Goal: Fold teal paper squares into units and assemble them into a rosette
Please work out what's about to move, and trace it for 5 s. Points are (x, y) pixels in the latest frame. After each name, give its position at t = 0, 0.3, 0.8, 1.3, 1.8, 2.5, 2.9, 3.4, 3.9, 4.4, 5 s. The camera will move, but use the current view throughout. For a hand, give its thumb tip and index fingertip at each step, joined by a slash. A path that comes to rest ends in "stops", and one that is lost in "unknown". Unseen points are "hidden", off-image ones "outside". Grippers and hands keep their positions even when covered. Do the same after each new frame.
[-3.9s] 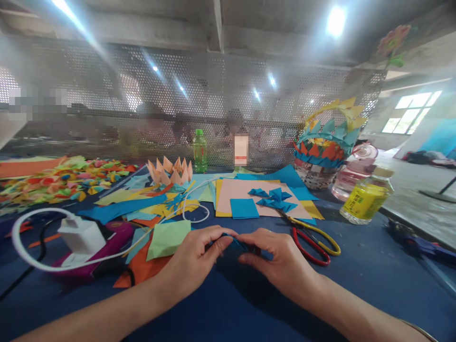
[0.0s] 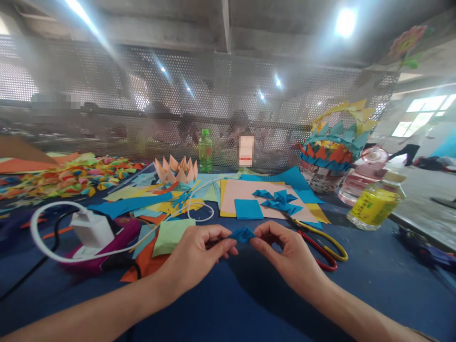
folded teal paper unit: (242, 235) (242, 238) (242, 236) (240, 250) (240, 267) (240, 268) (240, 270) (240, 270) (239, 272) (240, 271) (242, 265)
left hand: (236, 240)/(236, 248) (234, 242)/(231, 256) (234, 242)/(221, 256) (238, 248)/(237, 252) (234, 262)/(241, 257) (232, 260)/(239, 263) (231, 260)/(236, 264) (231, 259)/(237, 264) (232, 259)/(235, 267) (232, 265)/(236, 276) (229, 272)/(234, 281)
right hand: (251, 238)/(253, 243) (252, 241)/(254, 244) (253, 239)/(257, 245) (247, 249)/(248, 252) (248, 264)/(245, 260) (251, 261)/(246, 263) (254, 263)/(247, 264) (252, 261)/(247, 266) (253, 262)/(247, 266) (254, 263)/(247, 269) (266, 268)/(247, 278)

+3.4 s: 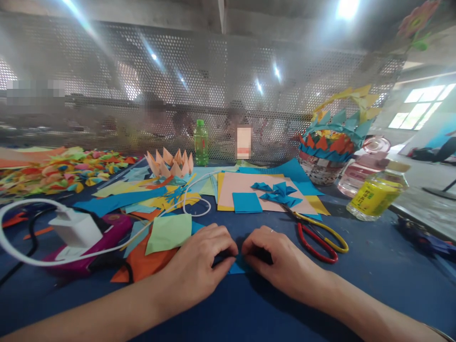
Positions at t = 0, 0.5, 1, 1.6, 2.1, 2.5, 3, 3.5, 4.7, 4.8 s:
folded teal paper unit: (238, 266) (238, 268) (239, 267) (241, 261) (241, 264) (240, 258) (240, 259) (237, 256) (229, 272) (229, 271)
left hand: (229, 255)/(235, 260) (230, 255)/(233, 264) (230, 262)/(234, 272) (227, 269)/(232, 278) (218, 281)/(237, 277) (234, 271)/(241, 273) (236, 273)/(237, 281) (233, 274)/(235, 287) (221, 249)/(232, 271) (220, 245)/(232, 265)
right hand: (251, 257)/(245, 262) (251, 257)/(245, 262) (253, 259)/(246, 265) (265, 263)/(245, 274) (256, 260)/(252, 279) (257, 259)/(254, 277) (259, 257)/(253, 274) (254, 264)/(248, 274) (244, 261)/(246, 257) (242, 266)/(244, 256)

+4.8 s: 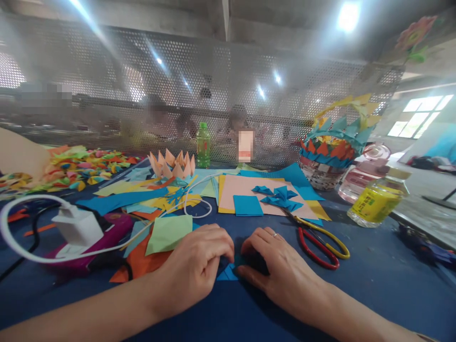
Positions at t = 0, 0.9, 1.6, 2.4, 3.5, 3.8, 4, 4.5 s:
folded teal paper unit: (229, 274) (231, 278) (242, 276) hidden hidden hidden hidden hidden
left hand: (221, 247)/(233, 268) (213, 241)/(228, 256) (213, 243)/(225, 257) stops
right hand: (243, 270)/(245, 259) (246, 275)/(235, 257) (248, 257)/(243, 264) (246, 205)/(247, 203) (248, 211)/(242, 208) (247, 208)/(247, 201) (249, 208)/(249, 201) (250, 210)/(248, 215)

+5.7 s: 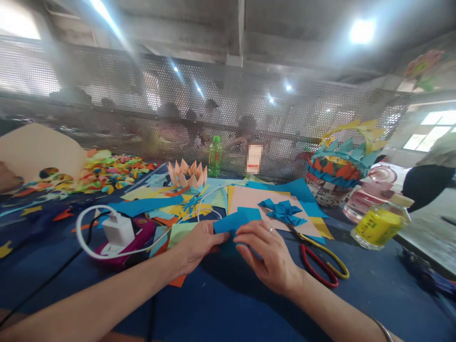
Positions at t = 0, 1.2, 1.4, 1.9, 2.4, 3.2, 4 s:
teal paper square: (232, 224) (236, 237) (235, 238) (238, 237) (238, 236) (254, 217) (235, 223)
left hand: (240, 236)/(234, 239) (239, 235)/(239, 232) (239, 234)/(239, 230) (240, 234)/(236, 236) (240, 237)/(235, 238) (237, 230)/(235, 227) (235, 224)/(232, 230)
right hand: (239, 245)/(233, 244) (251, 217)/(251, 226) (252, 218)/(250, 228) (249, 220)/(255, 224) (250, 220)/(256, 225) (261, 209)/(263, 211) (249, 221)/(247, 217)

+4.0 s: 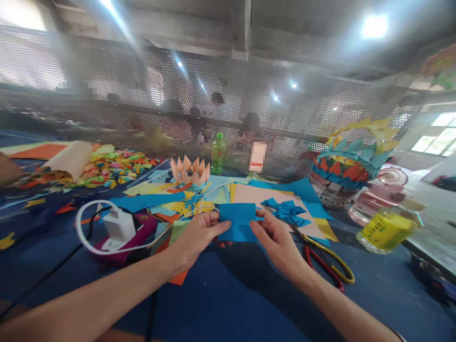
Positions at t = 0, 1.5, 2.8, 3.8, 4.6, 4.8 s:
teal paper square: (237, 222) (238, 225) (237, 230) stops
left hand: (238, 223)/(234, 229) (240, 224)/(237, 228) (243, 238)/(241, 235) (244, 243)/(241, 241) (242, 242)/(242, 242) (241, 243)/(241, 238)
right hand: (253, 220)/(250, 216) (246, 226)/(246, 235) (245, 227)/(255, 246) (244, 229)/(256, 249) (238, 237)/(241, 247) (239, 235)/(242, 246)

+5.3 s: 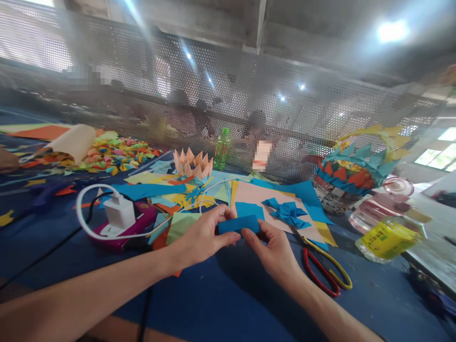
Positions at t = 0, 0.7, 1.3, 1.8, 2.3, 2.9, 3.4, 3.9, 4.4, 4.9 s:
teal paper square: (239, 225) (263, 209) (240, 220) (240, 223) (249, 221) (238, 237) (238, 239) (233, 246) (233, 243) (241, 250)
left hand: (241, 236)/(234, 224) (240, 227)/(233, 216) (244, 233)/(233, 239) (243, 237)/(233, 239) (239, 215)/(231, 223) (240, 231)/(238, 225) (239, 236)/(241, 225) (231, 245)/(238, 216) (226, 244)/(240, 219) (222, 287)/(238, 285)
right hand: (242, 229)/(247, 242) (265, 208)/(270, 222) (253, 219)/(259, 234) (247, 225)/(248, 233) (257, 219)/(259, 230) (253, 228)/(251, 239) (253, 228)/(254, 240) (249, 252)/(229, 233) (250, 253)/(241, 264) (261, 260)/(255, 272)

